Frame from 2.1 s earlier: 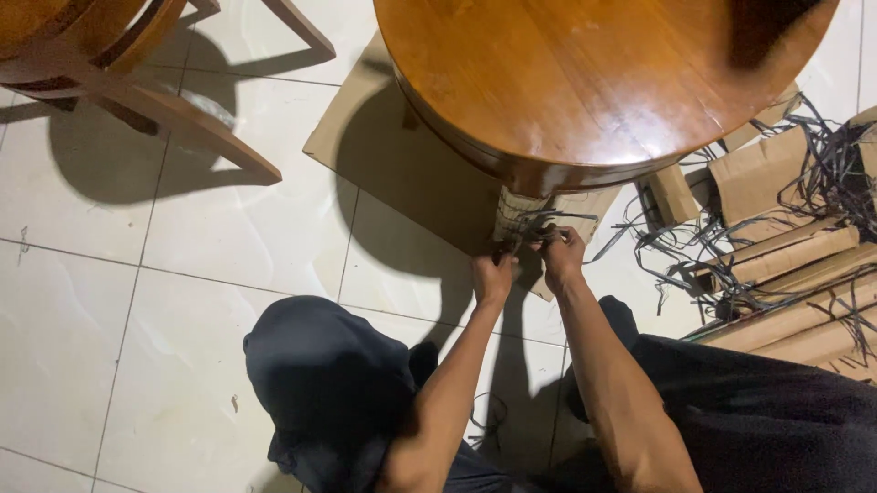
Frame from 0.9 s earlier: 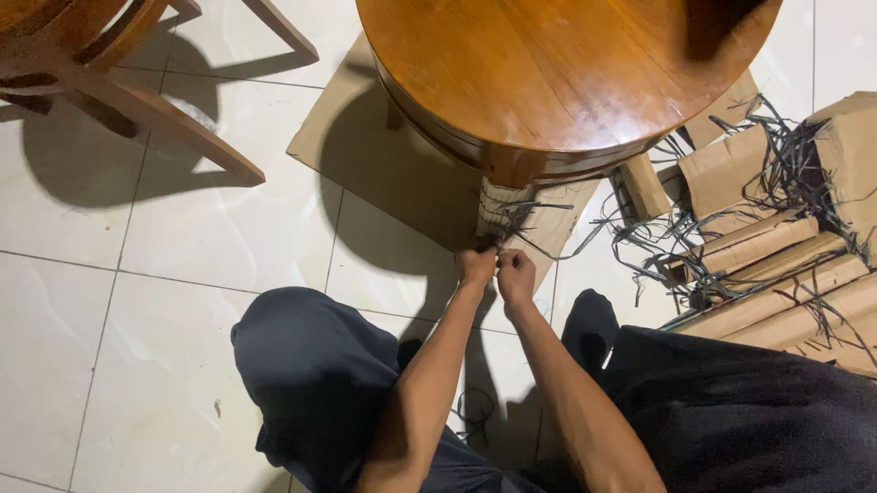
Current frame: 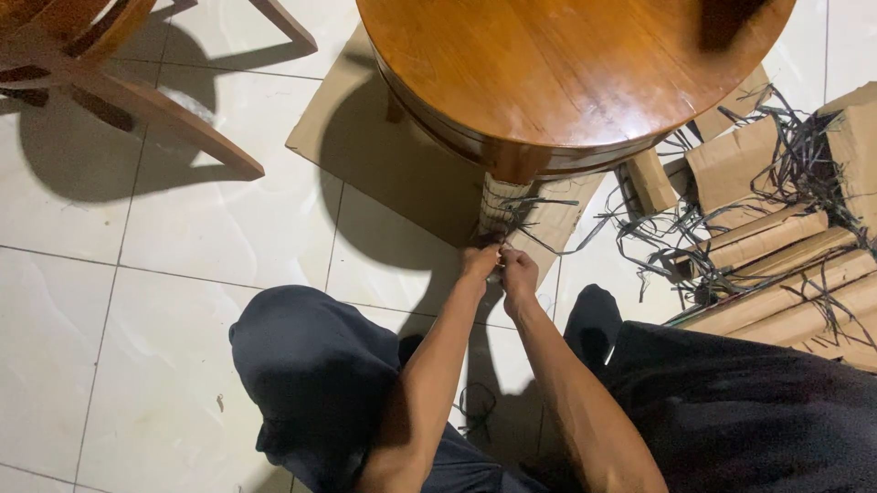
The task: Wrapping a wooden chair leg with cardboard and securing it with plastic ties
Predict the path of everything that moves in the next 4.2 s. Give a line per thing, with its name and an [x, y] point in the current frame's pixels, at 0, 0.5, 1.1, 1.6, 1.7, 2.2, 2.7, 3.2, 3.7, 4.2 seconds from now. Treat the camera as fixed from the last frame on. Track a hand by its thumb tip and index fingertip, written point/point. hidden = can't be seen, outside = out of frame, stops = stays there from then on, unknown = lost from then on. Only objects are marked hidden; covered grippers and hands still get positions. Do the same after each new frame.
black plastic tie: [500, 249] [500, 251] [499, 251] [502, 247] [504, 249] [504, 250] [501, 241] [508, 242] [509, 287] [513, 282]
left hand: [494, 239]/[483, 244] [496, 238]/[482, 244] [498, 237]/[482, 243] [499, 244]/[488, 248] [500, 246]/[492, 249] [498, 246]/[496, 249] [498, 241]/[493, 245] [486, 244]/[485, 246] [474, 257]/[468, 258] [484, 256]/[482, 252]
right hand: [504, 248]/[502, 253] [505, 252]/[501, 257] [504, 248]/[504, 252] [508, 244]/[506, 247] [507, 244]/[505, 248] [509, 236]/[505, 244] [504, 234]/[500, 240] [524, 237]/[520, 240] [504, 280]/[507, 284] [516, 268]/[514, 271]

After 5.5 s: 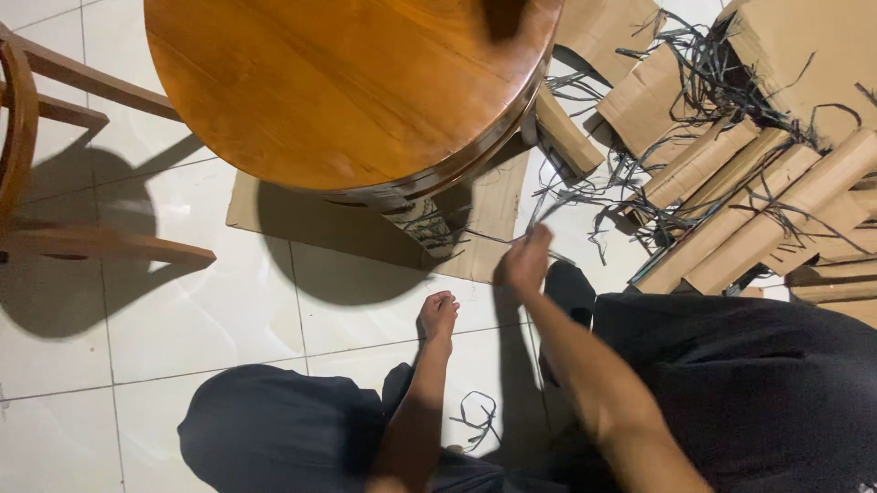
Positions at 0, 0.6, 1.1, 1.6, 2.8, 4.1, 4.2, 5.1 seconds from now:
black plastic tie: [537, 222] [450, 297] [463, 280] [465, 264] [462, 251] [434, 300] [435, 302] [445, 298]
left hand: [451, 299]/[448, 294] [437, 285]/[443, 281] [449, 276]/[446, 274] [459, 254]/[437, 249] [438, 255]/[432, 243] [430, 301]/[431, 321] [432, 303]/[435, 322] [443, 310]/[449, 317]
right hand: [522, 245]/[534, 227] [446, 304]/[444, 301] [473, 260]/[471, 260] [478, 254]/[477, 248] [472, 247]/[468, 243] [439, 309]/[444, 308] [439, 307]/[443, 307] [444, 298]/[442, 296]

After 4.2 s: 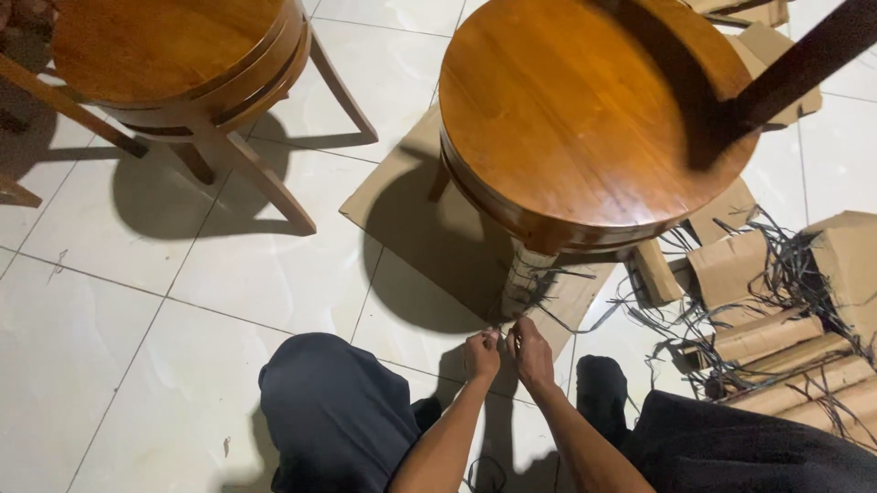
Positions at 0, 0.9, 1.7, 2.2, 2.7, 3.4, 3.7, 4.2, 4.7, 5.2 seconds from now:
black plastic tie: [503, 329] [510, 330] [510, 325] [509, 317] [515, 322] [519, 321] [517, 326] [520, 329] [528, 327] [525, 324]
left hand: [492, 330]/[491, 347] [500, 340]/[502, 349] [510, 330]/[509, 327] [502, 325]/[503, 317] [503, 336]/[505, 339] [510, 326]/[500, 338] [510, 326]/[505, 333] [496, 327]/[501, 327] [484, 315]/[494, 316] [503, 334]/[503, 338]
right hand: [512, 333]/[515, 335] [516, 328]/[514, 325] [511, 329]/[508, 325] [515, 322]/[513, 324] [519, 327]/[521, 325] [524, 328]/[522, 327] [522, 333]/[520, 326] [534, 320]/[530, 322] [552, 325]/[551, 321] [554, 315]/[546, 317]

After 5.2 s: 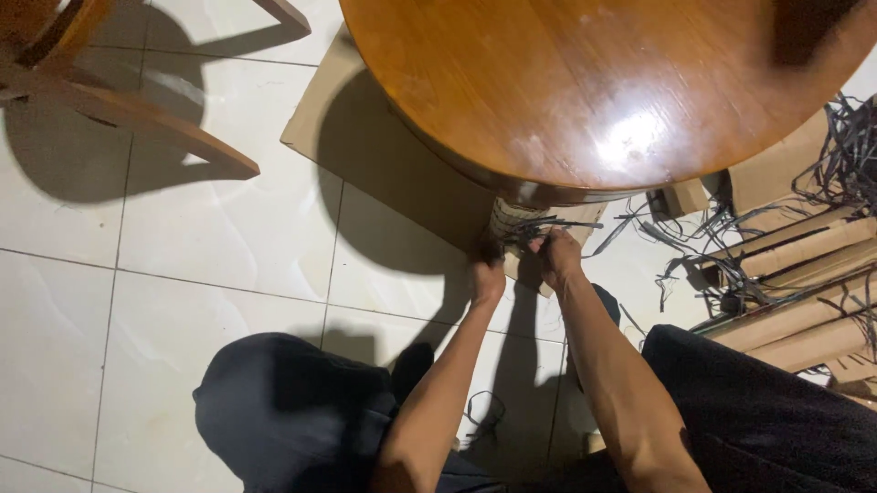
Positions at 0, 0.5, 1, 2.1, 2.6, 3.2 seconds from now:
black plastic tie: [522, 240] [513, 244] [504, 246] stops
right hand: [554, 227]/[545, 230] [549, 247]/[557, 248] [509, 246]/[511, 253] [498, 253]/[499, 261] [508, 247]/[503, 252] [507, 241]/[502, 248]

